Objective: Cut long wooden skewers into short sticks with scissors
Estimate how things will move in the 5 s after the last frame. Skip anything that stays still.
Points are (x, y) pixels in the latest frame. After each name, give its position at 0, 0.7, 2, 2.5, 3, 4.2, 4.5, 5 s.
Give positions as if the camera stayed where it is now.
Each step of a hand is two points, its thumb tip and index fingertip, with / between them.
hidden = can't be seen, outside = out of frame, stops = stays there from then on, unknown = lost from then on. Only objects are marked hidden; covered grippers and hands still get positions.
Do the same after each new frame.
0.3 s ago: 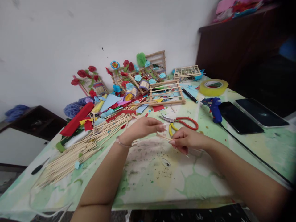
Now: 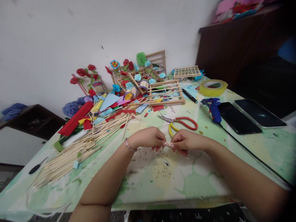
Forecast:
red and yellow handled scissors: (178, 124) (175, 125) (180, 124) (179, 126) stops
wooden skewer: (172, 146) (160, 110) (161, 97) (165, 107) (167, 108) (168, 110) (168, 108) (170, 107)
left hand: (168, 145)/(162, 151) (156, 116)/(153, 123) (152, 110)/(150, 119) (157, 115)/(154, 125) (158, 116)/(154, 126) (160, 118)/(153, 129) (157, 117)/(155, 122) (157, 118)/(154, 125)
right hand: (172, 147)/(178, 153) (180, 133)/(176, 121) (176, 134)/(172, 129) (170, 134)/(172, 131) (174, 135)/(176, 134) (174, 137)/(175, 135) (172, 135)/(173, 133) (168, 131)/(171, 131)

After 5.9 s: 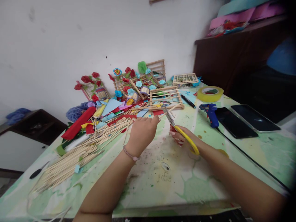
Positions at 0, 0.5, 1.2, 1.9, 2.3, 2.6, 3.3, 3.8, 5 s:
left hand: (158, 121)/(154, 123) (160, 120)/(159, 128) (161, 121)/(159, 129) (159, 119)/(158, 127) (159, 120)/(155, 129) stops
right hand: (169, 134)/(173, 135) (168, 134)/(169, 132) (172, 137)/(174, 137) (168, 135)/(168, 131) (168, 135)/(166, 130) (168, 136)/(165, 128) (168, 135)/(166, 131) (167, 135)/(167, 132) (167, 137)/(168, 129)

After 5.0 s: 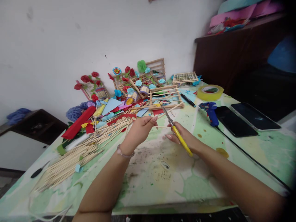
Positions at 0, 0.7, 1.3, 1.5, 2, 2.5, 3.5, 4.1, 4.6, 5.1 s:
wooden skewer: (168, 111) (160, 107) (153, 117) (160, 129) (164, 121) (164, 122) (163, 125) (166, 129) (163, 127) (165, 128)
short wooden stick: (161, 127) (153, 127) (148, 127) (152, 136) (129, 139) (131, 144) (131, 144) hidden hidden hidden
left hand: (158, 117)/(155, 128) (150, 111)/(149, 119) (147, 118)/(144, 126) (153, 127)/(148, 134) (127, 140)/(126, 141) (136, 141)/(136, 141) (151, 123)/(153, 120) (160, 127)/(155, 134) (164, 120)/(164, 122) (168, 125)/(169, 124)
right hand: (167, 136)/(168, 128) (170, 137)/(167, 128) (176, 125)/(177, 114) (170, 131)/(167, 125) (176, 126)/(175, 129) (175, 126)/(175, 131) (173, 128)/(174, 134) (174, 129)/(173, 136) (175, 121)/(173, 125) (167, 130)/(166, 131)

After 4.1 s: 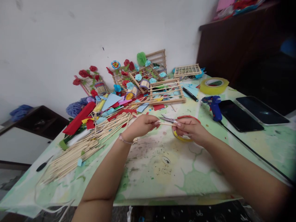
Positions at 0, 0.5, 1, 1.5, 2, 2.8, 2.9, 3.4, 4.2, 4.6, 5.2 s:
wooden skewer: (167, 124) (164, 122) (166, 123) (167, 126) (131, 138) hidden hidden hidden hidden hidden hidden
short wooden stick: hidden (172, 122) (170, 122) (168, 125) (130, 140) hidden hidden hidden hidden hidden hidden
left hand: (161, 122)/(156, 129) (165, 115)/(164, 117) (169, 120)/(170, 119) (172, 126)/(172, 126) (131, 137)/(132, 136) (124, 130)/(129, 129) (117, 126)/(122, 124) (103, 131)/(107, 127) (114, 120)/(116, 120) (110, 115)/(113, 114) (122, 119)/(120, 120)
right hand: (176, 124)/(174, 131) (176, 116)/(174, 120) (168, 125)/(166, 126) (166, 130)/(165, 132) (165, 132)/(165, 135) (167, 132)/(166, 137) (167, 132)/(166, 136) (165, 134)/(165, 138) (164, 134)/(165, 138) (164, 135)/(166, 139) (165, 135)/(168, 140)

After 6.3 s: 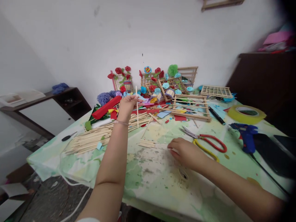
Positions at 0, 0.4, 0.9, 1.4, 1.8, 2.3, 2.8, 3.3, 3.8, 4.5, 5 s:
long wooden skewer: (137, 107) (144, 108) (146, 108) (146, 109) (146, 108) (146, 109) (151, 111) (176, 126) (177, 130) (180, 133) (184, 128)
short wooden stick: hidden hidden hidden hidden hidden (148, 143) (163, 129) (181, 120) (177, 120) (177, 121) (180, 119)
left hand: (138, 96)/(139, 98) (145, 99)/(146, 100) (148, 100)/(148, 102) (148, 100)/(148, 102) (147, 101)/(148, 102) (148, 101)/(148, 102) (154, 103)/(153, 106) (182, 118)/(178, 121) (183, 120)/(180, 120) (182, 123)/(180, 124) (184, 124)/(183, 123)
right hand: (172, 150)/(168, 151) (149, 143)/(150, 140) (149, 144)/(151, 144) (149, 140)/(150, 141) (151, 141)/(149, 142) (151, 144)/(148, 142) (163, 135)/(162, 136) (182, 113)/(180, 116) (179, 115)/(176, 116) (177, 118)/(175, 120) (179, 116)/(178, 118)

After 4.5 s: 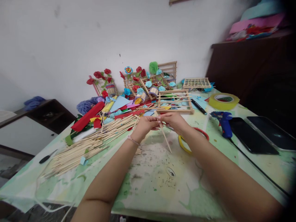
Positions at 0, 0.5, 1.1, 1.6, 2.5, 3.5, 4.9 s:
red and yellow handled scissors: (186, 138) (186, 138) (186, 138) (186, 138) (186, 138) (186, 138) (186, 123)
long wooden skewer: (163, 131) (164, 126) (159, 118) (167, 95) (167, 111) (160, 108) (154, 108)
short wooden stick: (158, 120) (160, 118) (160, 115) (166, 106) (165, 128) (156, 125) (149, 124)
left hand: (162, 122)/(162, 123) (164, 122)/(164, 121) (160, 122)/(159, 126) (153, 109)/(153, 116) (171, 126)/(171, 133) (164, 125)/(162, 132) (155, 125)/(152, 132)
right hand: (157, 118)/(157, 119) (157, 116)/(157, 117) (162, 118)/(162, 122) (166, 103)/(167, 110) (162, 115)/(168, 121) (174, 111)/(183, 119) (184, 133)/(178, 128)

